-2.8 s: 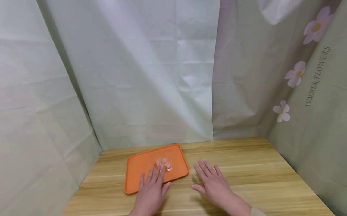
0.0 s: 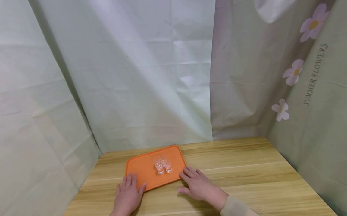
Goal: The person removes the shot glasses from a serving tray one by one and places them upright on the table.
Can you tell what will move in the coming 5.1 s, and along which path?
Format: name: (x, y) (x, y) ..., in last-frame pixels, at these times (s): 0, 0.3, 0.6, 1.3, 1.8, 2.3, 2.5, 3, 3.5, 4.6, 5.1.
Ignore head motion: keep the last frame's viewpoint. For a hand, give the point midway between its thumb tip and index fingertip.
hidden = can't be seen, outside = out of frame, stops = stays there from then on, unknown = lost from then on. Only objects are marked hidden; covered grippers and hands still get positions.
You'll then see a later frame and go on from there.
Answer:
orange serving tray: (155, 169) (155, 169) (155, 169) (158, 169) (161, 169) (167, 170) (168, 169) (171, 170) (176, 169) (183, 170) (183, 170)
left hand: (134, 181) (134, 182) (134, 182) (135, 182) (138, 181) (143, 180) (144, 180) (148, 180) (153, 179) (161, 180) (159, 179)

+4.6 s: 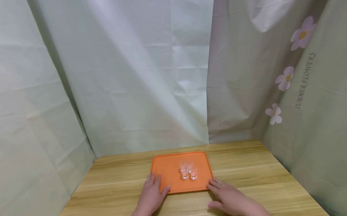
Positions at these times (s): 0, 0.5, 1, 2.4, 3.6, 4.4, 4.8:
clear shot glass: (194, 174) (194, 174) (194, 174) (194, 173) (211, 162) (221, 160) (222, 159)
right hand: (201, 196) (196, 175) (191, 169) (186, 173) (204, 162) (215, 158) (216, 157)

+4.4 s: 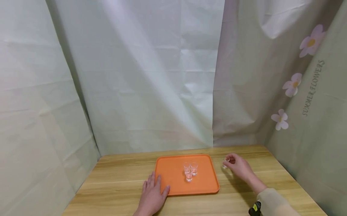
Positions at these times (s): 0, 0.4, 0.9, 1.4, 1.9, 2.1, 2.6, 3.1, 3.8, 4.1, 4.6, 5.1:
clear shot glass: (194, 170) (194, 170) (194, 170) (194, 170) (194, 170) (194, 170) (194, 170) (194, 170) (194, 169) (195, 170) (196, 169) (213, 169)
right hand: (219, 161) (221, 161) (221, 160) (219, 154) (207, 158) (202, 160) (192, 165) (190, 167) (188, 169) (188, 170) (190, 170) (206, 168)

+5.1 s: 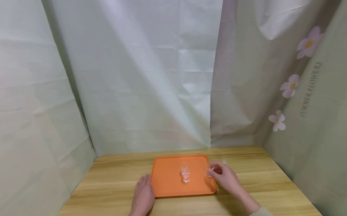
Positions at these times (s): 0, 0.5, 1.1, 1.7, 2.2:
clear shot glass: (210, 170) (228, 170) (236, 166) (233, 163) (233, 162)
right hand: (203, 169) (221, 169) (230, 164) (227, 161) (229, 160)

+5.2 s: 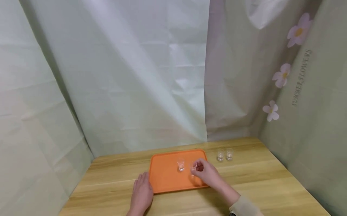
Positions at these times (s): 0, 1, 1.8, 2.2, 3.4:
clear shot glass: (194, 170) (221, 164) (224, 166) stops
right hand: (187, 170) (214, 165) (218, 167) (219, 167) (180, 165)

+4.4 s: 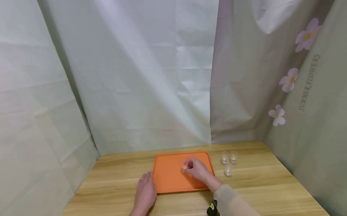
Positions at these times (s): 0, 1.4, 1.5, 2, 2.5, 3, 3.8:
clear shot glass: (185, 167) (218, 171) (221, 170) (230, 168) (241, 167) (242, 170) (239, 170)
right hand: (178, 169) (209, 173) (212, 173) (222, 171) (233, 168) stops

